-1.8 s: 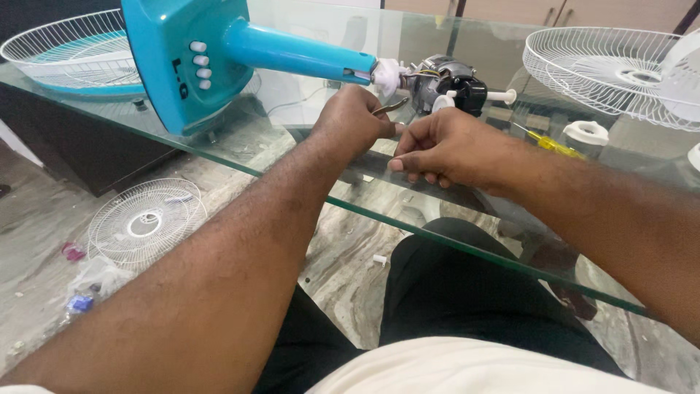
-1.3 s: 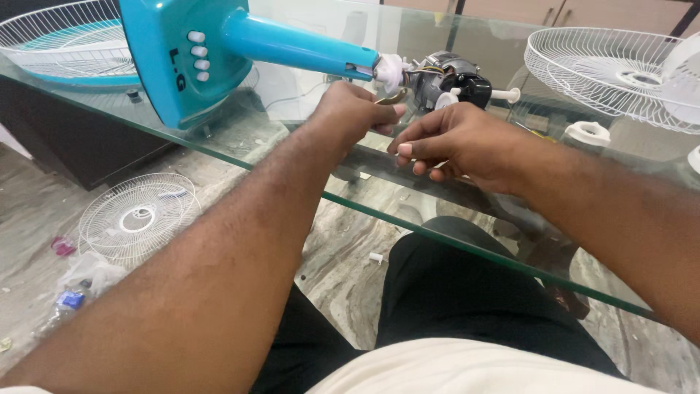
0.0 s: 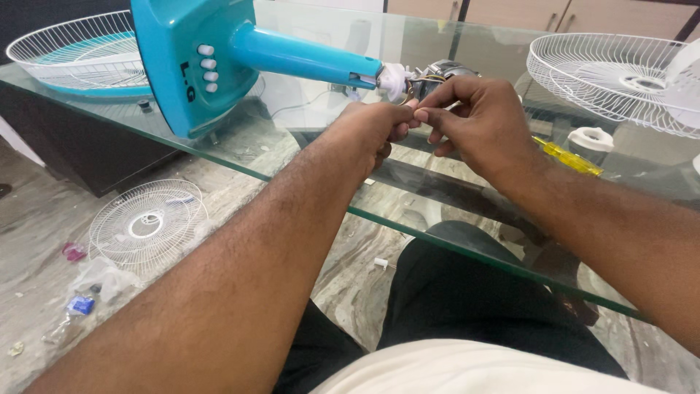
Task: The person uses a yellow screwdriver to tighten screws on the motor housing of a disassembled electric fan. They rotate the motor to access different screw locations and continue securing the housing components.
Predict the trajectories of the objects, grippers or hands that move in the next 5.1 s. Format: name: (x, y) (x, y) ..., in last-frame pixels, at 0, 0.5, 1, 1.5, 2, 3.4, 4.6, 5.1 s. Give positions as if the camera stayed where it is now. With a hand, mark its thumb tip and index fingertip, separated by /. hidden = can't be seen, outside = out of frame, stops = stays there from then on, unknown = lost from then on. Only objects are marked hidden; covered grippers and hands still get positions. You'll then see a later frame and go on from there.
brass-colored metal link arm: (410, 103) (406, 105) (399, 108) (382, 124) (378, 132) (425, 114) stops
left hand: (417, 105)/(412, 123) (413, 105)/(406, 125) (403, 107)/(397, 127) (384, 106)/(414, 125) (390, 109)/(413, 121) (421, 117)/(418, 119) (419, 122)/(420, 124) (422, 127)/(424, 134)
right hand: (420, 115)/(419, 110) (418, 118)/(415, 112) (413, 121)/(413, 116) (448, 82)/(444, 81) (444, 86)/(441, 83) (444, 108)/(437, 107) (444, 108)/(434, 107) (445, 116)/(434, 111)

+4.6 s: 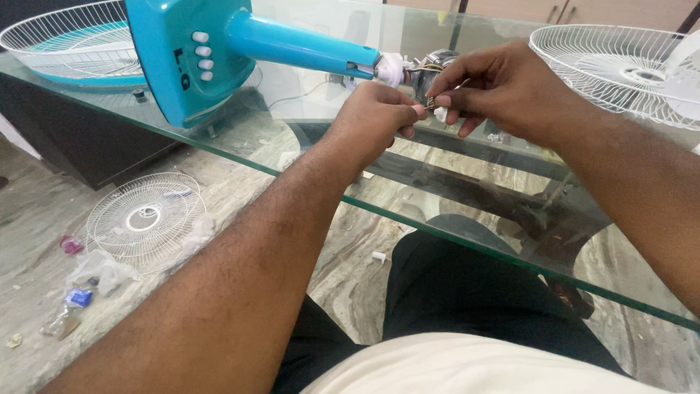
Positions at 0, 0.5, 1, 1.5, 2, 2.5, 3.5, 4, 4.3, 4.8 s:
left hand: (420, 112)/(421, 114) (422, 117)/(425, 125) (419, 114)/(423, 123) (424, 121)/(414, 126) (423, 111)/(419, 115) (420, 108)/(417, 111) (409, 105)/(421, 92) (417, 96)/(426, 91) (418, 101)/(426, 93) (434, 92)/(435, 86)
right hand: (446, 98)/(435, 96) (446, 106)/(435, 101) (436, 109)/(428, 107) (428, 116)/(430, 116) (444, 94)/(439, 97) (441, 97)/(430, 102) (438, 92)/(430, 93) (466, 68)/(457, 68) (519, 61)/(514, 62) (499, 88)/(501, 81)

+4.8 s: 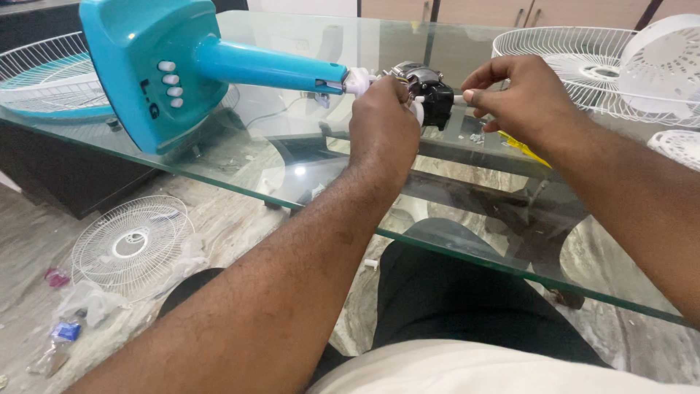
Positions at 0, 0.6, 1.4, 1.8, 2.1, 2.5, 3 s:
brass-colored metal link arm: hidden hidden hidden hidden hidden (427, 163) (417, 154)
left hand: (405, 106)/(406, 100) (394, 124)/(392, 116) (398, 131)/(397, 121) (408, 138)/(401, 124) (405, 135)/(399, 123) (407, 135)/(399, 127) (393, 130)/(396, 126)
right hand: (465, 98)/(467, 91) (462, 100)/(467, 93) (456, 106)/(461, 97) (455, 106)/(460, 99) (455, 107)/(460, 98) (455, 108)/(461, 98) (478, 95)/(488, 86)

